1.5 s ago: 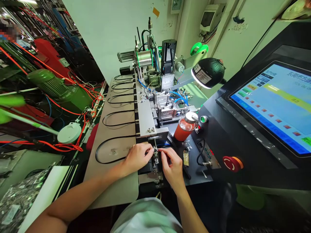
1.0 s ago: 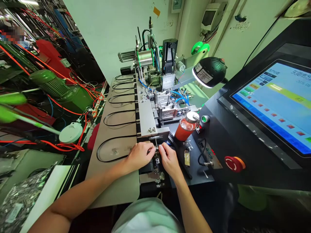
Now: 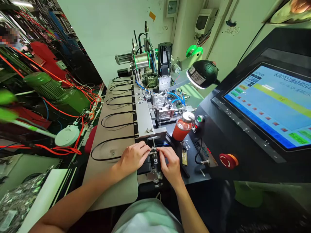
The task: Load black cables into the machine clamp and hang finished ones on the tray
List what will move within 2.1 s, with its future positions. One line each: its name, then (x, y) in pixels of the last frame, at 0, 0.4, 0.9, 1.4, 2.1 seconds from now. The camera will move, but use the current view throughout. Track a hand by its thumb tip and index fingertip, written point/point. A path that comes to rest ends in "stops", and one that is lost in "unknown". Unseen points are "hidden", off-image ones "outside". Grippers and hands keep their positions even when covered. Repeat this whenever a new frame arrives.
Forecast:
black cable: (91, 154) (92, 155) (92, 154) (93, 154) (80, 145)
left hand: (148, 151)/(149, 152) (149, 150)/(149, 153) (148, 151)/(148, 153) (147, 150)/(148, 151) (145, 159)/(152, 155)
right hand: (163, 151)/(156, 150) (164, 152)/(158, 152) (165, 152)/(160, 152) (178, 149)/(176, 145) (176, 125)/(184, 117)

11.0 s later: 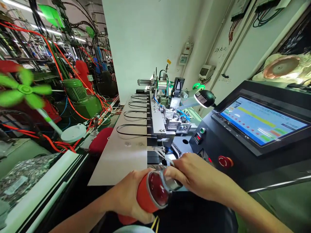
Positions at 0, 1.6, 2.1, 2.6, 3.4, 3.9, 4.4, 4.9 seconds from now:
glass bottle with orange sleeve: (152, 192) hidden hidden (187, 135) stops
silver bottle cap with strap: (173, 178) hidden hidden (193, 122) stops
black cable: hidden hidden hidden hidden (122, 139) (121, 142) (113, 146) (114, 145)

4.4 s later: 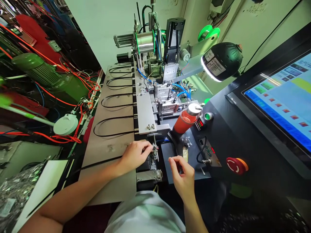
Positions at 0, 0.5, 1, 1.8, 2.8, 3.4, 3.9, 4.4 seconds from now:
black cable: (82, 168) (82, 168) (82, 167) (82, 167) (64, 155) (63, 150) (62, 143) (92, 152)
left hand: (151, 146)/(152, 153) (151, 146)/(152, 152) (152, 146)/(152, 151) (150, 151)/(154, 150) (131, 144)/(129, 149) unknown
right hand: (171, 160)/(169, 166) (168, 156)/(166, 163) (162, 147)/(163, 156) (161, 144)/(162, 153) (183, 165)/(181, 161) (175, 174)/(172, 171) (174, 175)/(168, 174) (163, 159)/(159, 161)

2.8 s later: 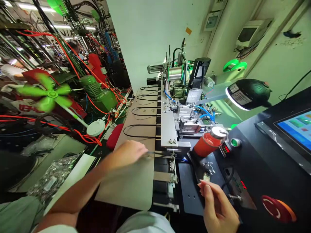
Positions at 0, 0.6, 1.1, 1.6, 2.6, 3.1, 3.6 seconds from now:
black cable: (104, 149) (109, 143) (114, 137) (124, 150) (121, 152) (121, 151) (118, 149)
right hand: (205, 189)/(202, 185) (195, 196)/(191, 192) (194, 196)/(188, 192) (183, 175)/(179, 177) (189, 172)/(184, 178) (185, 167)/(182, 174) (179, 159)/(179, 169)

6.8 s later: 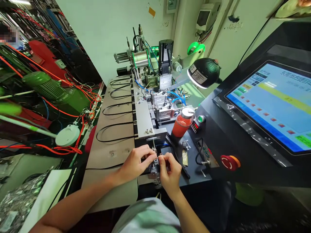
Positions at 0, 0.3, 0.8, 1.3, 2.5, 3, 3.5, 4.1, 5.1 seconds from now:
black cable: (82, 170) (84, 170) (84, 170) (86, 167) (84, 166) (84, 156) (85, 143) (92, 147) (101, 163)
left hand: (156, 154)/(156, 161) (150, 150)/(151, 156) (152, 149)/(152, 156) (149, 152)/(154, 150) (131, 148)/(133, 149) unknown
right hand: (161, 157)/(160, 165) (168, 153)/(167, 160) (163, 149)/(163, 158) (158, 147)/(159, 155) (182, 163)/(180, 175) (172, 158)/(173, 170) (169, 160)/(171, 174) (162, 161)/(162, 169) (163, 158)/(162, 155)

